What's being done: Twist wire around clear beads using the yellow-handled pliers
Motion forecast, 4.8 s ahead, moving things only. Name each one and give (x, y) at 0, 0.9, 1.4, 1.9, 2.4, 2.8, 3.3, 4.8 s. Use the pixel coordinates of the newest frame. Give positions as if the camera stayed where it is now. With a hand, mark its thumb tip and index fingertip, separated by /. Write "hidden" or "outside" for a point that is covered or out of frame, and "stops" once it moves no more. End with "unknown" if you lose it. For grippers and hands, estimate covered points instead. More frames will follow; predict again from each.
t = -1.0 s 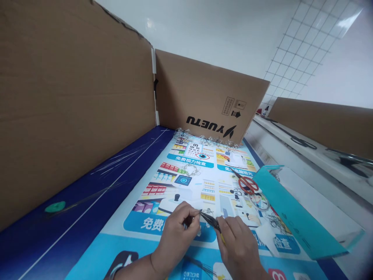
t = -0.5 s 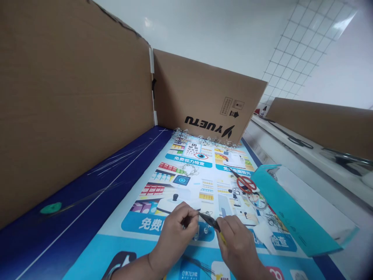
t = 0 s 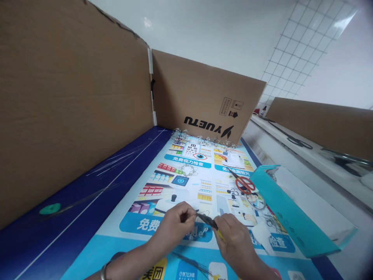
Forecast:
yellow-handled pliers: (214, 226) (206, 189) (208, 189) (212, 195) (212, 196) (212, 192) (211, 192) (202, 186)
wire ring with clear beads: (198, 228) (190, 195) (190, 192) stops
left hand: (193, 218)/(192, 222) (190, 182)/(192, 185) (187, 181)/(192, 182) (186, 182)/(190, 183) (179, 181)/(183, 179) (176, 188)/(181, 184) (181, 198)/(190, 188) (182, 203)/(189, 194)
right hand: (217, 228)/(214, 224) (213, 192)/(209, 191) (211, 191)/(208, 187) (212, 198)/(211, 192) (212, 201)/(211, 193) (211, 197)/(211, 187) (211, 197)/(210, 187) (207, 188)/(201, 183)

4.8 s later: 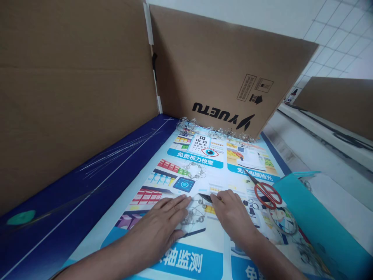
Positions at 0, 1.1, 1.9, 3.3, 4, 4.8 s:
yellow-handled pliers: (212, 200) (217, 204) (206, 225) (194, 225) (212, 225) (213, 221)
wire ring with clear beads: (195, 211) (189, 205) (190, 210) (192, 210) (192, 214) (190, 212)
left hand: (182, 229)/(193, 214) (166, 240)/(181, 228) (172, 251)/(185, 244) (170, 252)/(185, 225) (171, 257)/(184, 227) (172, 256)/(186, 229)
right hand: (218, 204)/(211, 196) (218, 210)/(216, 199) (211, 229)/(207, 223) (198, 229)/(193, 222) (218, 233)/(212, 223) (217, 224)/(215, 225)

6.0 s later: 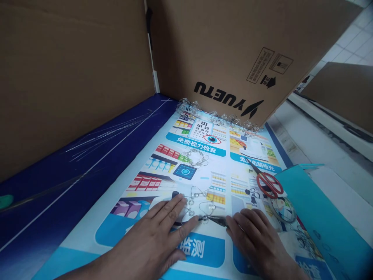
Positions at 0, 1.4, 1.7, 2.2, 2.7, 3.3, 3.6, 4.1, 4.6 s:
yellow-handled pliers: (225, 222) (239, 223) (228, 214) (227, 213) (239, 214) (242, 216) (240, 215) (242, 213) (235, 223)
wire ring with clear beads: (201, 205) (208, 212) (206, 211) (205, 209) (210, 209) (207, 202) (206, 202) (217, 215) (212, 212)
left hand: (180, 247)/(201, 218) (192, 261)/(213, 231) (194, 265)/(211, 232) (191, 261)/(209, 230) (196, 259)/(211, 230) (225, 279)/(238, 234) outside/(239, 238) (203, 229)/(218, 221) (209, 229)/(221, 201)
right hand: (238, 235)/(227, 223) (247, 232)/(241, 223) (239, 222)/(231, 215) (236, 221)/(228, 214) (246, 223)/(239, 214) (248, 221)/(242, 214) (246, 224)/(241, 213) (244, 219)/(241, 209) (240, 230)/(235, 219)

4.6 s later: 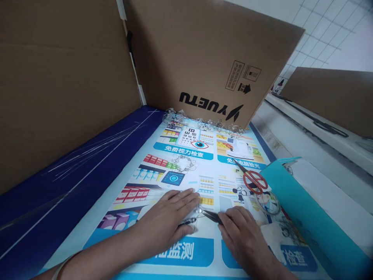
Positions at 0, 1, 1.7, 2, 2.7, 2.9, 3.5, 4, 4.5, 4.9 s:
yellow-handled pliers: (218, 219) (213, 222) (214, 221) (215, 220) (212, 219) (213, 219) (216, 218) (218, 213) stops
wire ring with clear beads: (196, 212) (195, 212) (194, 205) (193, 205) (192, 204) (192, 203) (193, 204) (193, 208) (191, 207) (189, 208)
left hand: (193, 228)/(204, 200) (190, 229)/(201, 203) (187, 221)/(199, 214) (184, 220)/(197, 220) (187, 222)/(195, 224) (187, 223)/(194, 224) (186, 223)/(200, 218) (176, 212)/(187, 211) (175, 211)/(183, 210) (175, 206)/(185, 197)

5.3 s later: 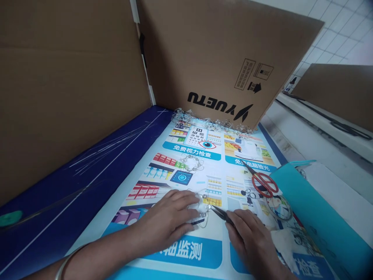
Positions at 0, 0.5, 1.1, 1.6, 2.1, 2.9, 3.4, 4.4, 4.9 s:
yellow-handled pliers: (226, 216) (226, 212) (224, 209) (225, 209) (232, 214) (233, 213) (231, 214) (230, 207) (231, 206)
wire ring with clear beads: (201, 208) (203, 208) (203, 207) (201, 207) (195, 208) (195, 206) (198, 205) (195, 203) (196, 213)
left hand: (192, 225)/(202, 216) (190, 223)/(202, 220) (190, 221)/(207, 221) (189, 223)/(202, 215) (176, 192)/(184, 192) (193, 199)/(193, 202) (196, 196)/(195, 200) (174, 201)/(189, 206) (177, 194)/(193, 187)
right hand: (231, 225)/(228, 214) (233, 221)/(227, 212) (237, 218)/(227, 207) (233, 219)/(227, 210) (233, 220)/(232, 210) (233, 218)/(231, 207) (238, 223)/(231, 206) (247, 220)/(234, 205) (242, 218)/(233, 204)

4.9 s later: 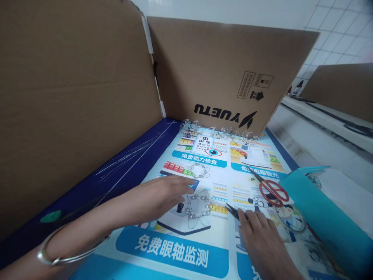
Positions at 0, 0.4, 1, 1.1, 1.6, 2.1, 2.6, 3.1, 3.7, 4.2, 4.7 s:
yellow-handled pliers: (238, 215) (238, 216) (236, 214) (238, 216) (242, 220) (255, 224) stops
wire ring with clear beads: (198, 207) (198, 207) (198, 207) (198, 207) (198, 207) (198, 207) (200, 234) (200, 230) (200, 227) (200, 225) (197, 221)
left hand: (182, 199)/(197, 192) (203, 215)/(221, 209) (212, 238)/(226, 220) (213, 243)/(228, 223) (188, 209)/(194, 190) (191, 229)/(200, 213) (182, 228)/(200, 211) (181, 223)/(199, 207) (182, 215)/(201, 202) (181, 213)/(200, 201) (182, 206)/(195, 196)
right hand: (247, 226)/(238, 211) (245, 226)/(238, 211) (246, 231)/(242, 216) (248, 235)/(243, 219) (252, 248)/(250, 225) (225, 240)/(214, 219) (222, 231)/(212, 211) (219, 234)/(211, 208) (218, 231)/(210, 204) (218, 231)/(210, 205) (215, 226)/(211, 201)

